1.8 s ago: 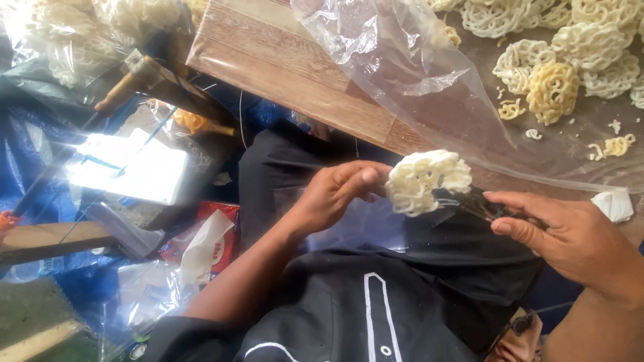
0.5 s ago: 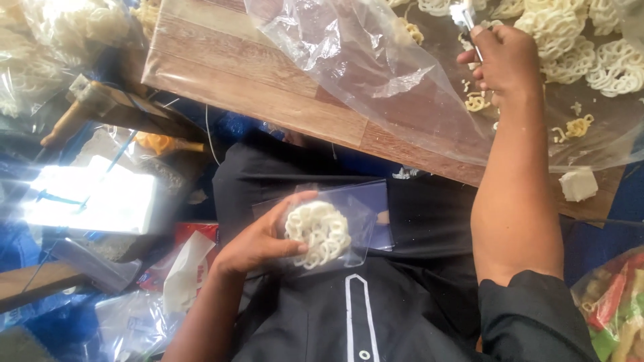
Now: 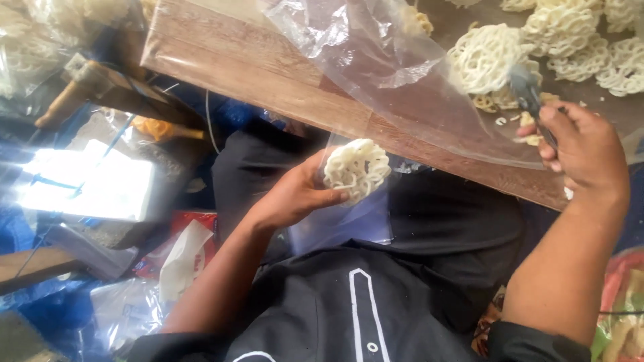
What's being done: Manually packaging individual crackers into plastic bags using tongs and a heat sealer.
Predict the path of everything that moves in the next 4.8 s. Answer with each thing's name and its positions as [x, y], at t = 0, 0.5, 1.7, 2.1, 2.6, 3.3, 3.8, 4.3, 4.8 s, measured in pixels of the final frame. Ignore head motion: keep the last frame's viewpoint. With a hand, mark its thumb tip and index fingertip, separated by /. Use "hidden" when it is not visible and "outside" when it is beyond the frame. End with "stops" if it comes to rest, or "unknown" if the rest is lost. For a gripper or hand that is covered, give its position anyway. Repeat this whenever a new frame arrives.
metal tongs: [531, 101] [483, 105] [466, 228] [462, 241] [429, 208] [436, 220] [480, 201] [452, 212] [488, 143]
white lattice cracker: [356, 170] [359, 178] [344, 218] [337, 237] [335, 236] [333, 228] [346, 235] [341, 234] [328, 225]
white lattice cracker: [487, 58] [477, 50] [398, 188] [398, 203] [371, 223] [387, 215] [422, 185] [390, 215] [343, 207]
small clear plastic bag: [352, 169] [359, 176] [343, 213] [341, 227] [345, 223] [345, 215] [366, 222] [358, 220] [350, 205]
left hand: [345, 200]/[354, 159] [347, 205]/[355, 164] [321, 231]/[350, 173] [327, 243]/[358, 192] [339, 231]/[348, 207] [322, 245]/[338, 198] [331, 248]/[351, 196] [342, 236]/[351, 190] [326, 215]/[334, 169]
right hand: [545, 113]/[536, 109] [503, 125]/[498, 115] [497, 264]/[486, 226] [490, 274]/[470, 229] [451, 227]/[447, 199] [458, 236]/[446, 217] [509, 228]/[498, 200] [481, 235]/[464, 208] [501, 177]/[503, 146]

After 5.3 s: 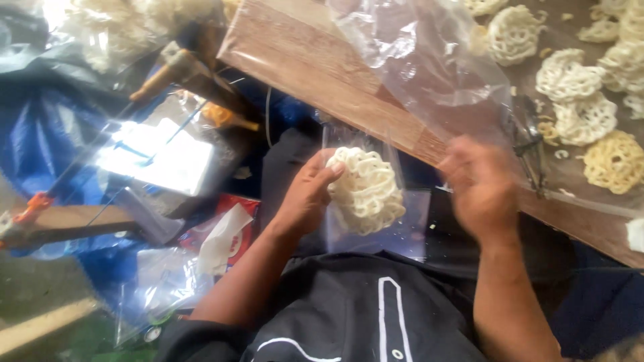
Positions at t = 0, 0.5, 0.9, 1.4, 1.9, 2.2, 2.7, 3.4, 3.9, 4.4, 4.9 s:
white lattice cracker: [368, 209] [355, 224] [349, 226] [353, 217] [341, 205] [306, 189] [218, 183] [185, 184] [190, 183] [187, 182] [184, 181]
white lattice cracker: [362, 183] [349, 196] [343, 201] [345, 189] [338, 193] [301, 174] [211, 176] [180, 177] [178, 173] [175, 171] [172, 170]
small clear plastic bag: [363, 183] [346, 192] [339, 192] [345, 186] [338, 186] [300, 170] [212, 176] [175, 176] [179, 172] [175, 171] [171, 170]
large clear plastic bag: [423, 65] [428, 47] [411, 58] [379, 48] [367, 70] stops
left hand: [341, 167]/[348, 153] [330, 174]/[334, 156] [322, 181]/[329, 167] [330, 171]/[331, 144] [326, 164]/[330, 156] [258, 147]/[255, 139] [152, 191]/[157, 187] [144, 200]/[136, 197] [117, 191]/[105, 188] [115, 187]/[105, 189] [110, 187]/[100, 188]
right hand: [442, 166]/[451, 146] [382, 93]/[401, 71] [370, 109]/[376, 111] [389, 138]/[372, 131] [355, 175]/[356, 166] [325, 135]/[335, 118] [240, 124]/[248, 120] [187, 138]/[178, 136] [176, 116]/[186, 105] stops

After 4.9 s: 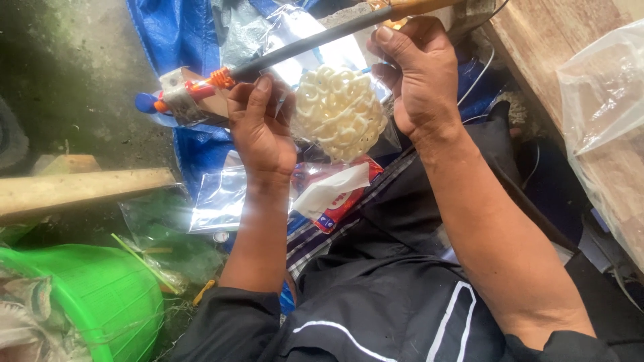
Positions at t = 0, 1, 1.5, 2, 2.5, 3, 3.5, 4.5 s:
white lattice cracker: [342, 125] [456, 188] hidden hidden hidden hidden hidden hidden
white lattice cracker: [336, 106] [452, 166] hidden hidden hidden hidden hidden hidden
small clear plastic bag: [336, 105] [453, 158] hidden hidden hidden hidden hidden hidden
stack of clear plastic bags: [476, 257] [476, 257] [476, 257] [476, 257] [474, 263] [493, 243] [484, 271] [501, 296]
left hand: [262, 89]/[248, 84] [395, 171]/[397, 167] [549, 254]/[563, 234] [564, 279]/[597, 270] [512, 273]/[517, 255] [548, 244]/[524, 216] [551, 271]/[545, 252] [584, 222]/[564, 229]
right hand: [386, 39]/[404, 35] [565, 166]/[568, 151] outside outside outside/[578, 341] [631, 331]/outside [546, 302]/[539, 280] [562, 326]/[569, 312]

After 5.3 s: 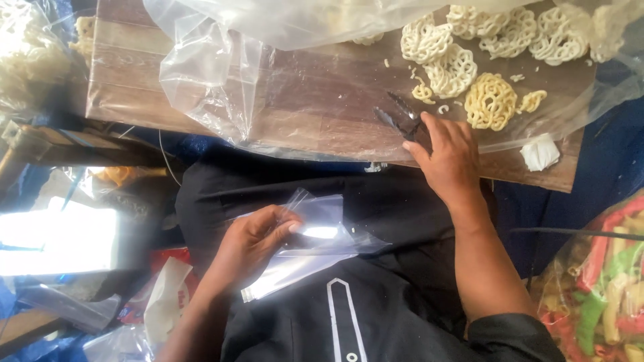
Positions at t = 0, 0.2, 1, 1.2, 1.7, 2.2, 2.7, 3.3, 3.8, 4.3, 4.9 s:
metal tongs: [408, 125] [474, 131] [511, 91] [483, 149] [431, 200] [470, 80] [451, 72] [404, 191] [419, 143] [421, 81] [421, 81]
small clear plastic bag: [327, 226] [324, 222] [336, 196] [343, 189] [342, 207] [306, 211] [305, 195] [321, 202] [312, 210] [263, 210] [144, 238]
white lattice cracker: [450, 70] [450, 70] [468, 55] [415, 125] [359, 198] [283, 204] [281, 194] [305, 215] [282, 237] [234, 238] [131, 263]
white lattice cracker: [426, 40] [426, 40] [426, 40] [426, 40] [426, 40] [426, 40] [414, 48] [343, 184] [301, 209] [259, 192] [140, 242]
left hand: [298, 230]/[302, 231] [295, 221]/[301, 229] [307, 194]/[315, 199] [319, 189]/[316, 188] [321, 200]/[320, 188] [274, 192]/[294, 172] [295, 222]/[301, 180] [301, 237]/[310, 176] [289, 226]/[298, 183] [259, 193]/[259, 175] [99, 233]/[91, 234]
right hand: [410, 145]/[426, 115] [488, 153]/[483, 144] [522, 117]/[519, 114] [511, 181]/[498, 156] [479, 188]/[477, 169] [484, 102]/[480, 103] [470, 91]/[469, 98] [430, 213]/[421, 178] [442, 169]/[441, 136] [266, 199]/[266, 185] [138, 195]/[150, 190]

